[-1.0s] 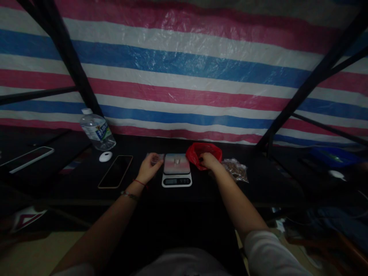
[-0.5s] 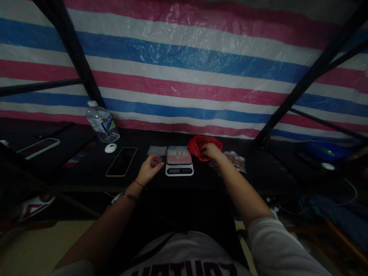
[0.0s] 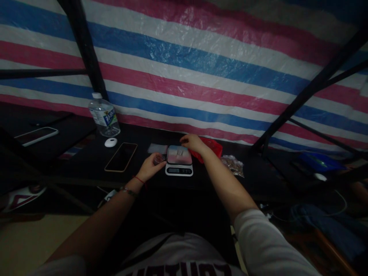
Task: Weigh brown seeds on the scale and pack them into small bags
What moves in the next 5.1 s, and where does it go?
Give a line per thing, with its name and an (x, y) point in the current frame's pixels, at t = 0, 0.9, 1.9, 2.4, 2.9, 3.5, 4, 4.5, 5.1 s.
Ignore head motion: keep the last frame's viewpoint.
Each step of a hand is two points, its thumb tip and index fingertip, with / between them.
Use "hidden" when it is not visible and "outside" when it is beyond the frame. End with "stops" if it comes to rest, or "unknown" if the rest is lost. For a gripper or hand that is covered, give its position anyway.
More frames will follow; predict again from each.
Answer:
white digital scale: (179, 161) (179, 161) (179, 161) (179, 161) (181, 168) stops
small clear plastic bag: (159, 159) (159, 160) (159, 162) (162, 162) (166, 167) (163, 163) (164, 167) (166, 170) (157, 158)
left hand: (166, 162)/(162, 158) (166, 162)/(163, 159) (166, 165)/(163, 161) (169, 164)/(166, 163) (173, 170)/(168, 170) (170, 168)/(166, 165) (173, 173)/(168, 169) (172, 178)/(166, 172) (165, 161)/(159, 156)
right hand: (184, 145)/(180, 142) (181, 151)/(176, 147) (184, 145)/(183, 144) (193, 157)/(192, 155) (195, 165)/(193, 156) (199, 162)/(198, 162) (206, 163)/(204, 157) (205, 162)/(202, 160) (203, 162)/(200, 156)

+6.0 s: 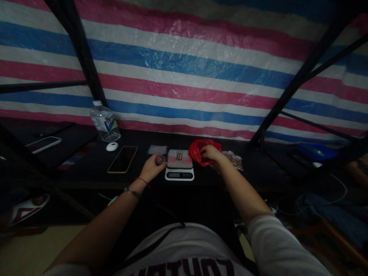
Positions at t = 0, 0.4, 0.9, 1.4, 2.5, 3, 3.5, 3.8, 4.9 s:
right hand: (203, 157)/(200, 155) (205, 153)/(202, 151) (185, 150)/(180, 148) (180, 153)/(176, 150) (188, 149)/(185, 150) (188, 151)/(186, 152) (179, 154)/(177, 151) (182, 156)/(179, 154) (204, 161)/(200, 158)

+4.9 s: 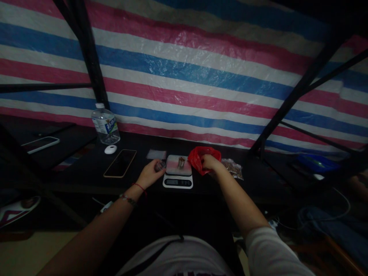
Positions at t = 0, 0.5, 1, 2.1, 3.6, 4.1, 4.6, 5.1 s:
right hand: (203, 168)/(200, 165) (204, 166)/(200, 162) (202, 167)/(198, 165) (184, 158)/(181, 159) (181, 154)/(179, 153) (181, 155)/(182, 153) (186, 158)/(186, 156) (188, 153)/(186, 152)

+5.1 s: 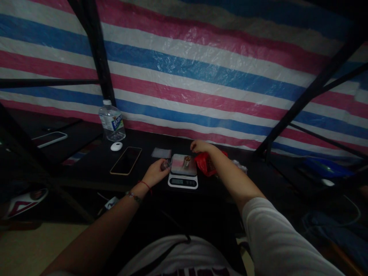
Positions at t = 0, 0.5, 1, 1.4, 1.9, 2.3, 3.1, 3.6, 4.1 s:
right hand: (194, 153)/(191, 151) (187, 156)/(185, 155) (204, 163)/(198, 159) (211, 145)/(211, 146) (210, 159)/(202, 155) (210, 167)/(207, 164) (212, 164)/(208, 164) (211, 157)/(207, 155) (188, 158)/(185, 157)

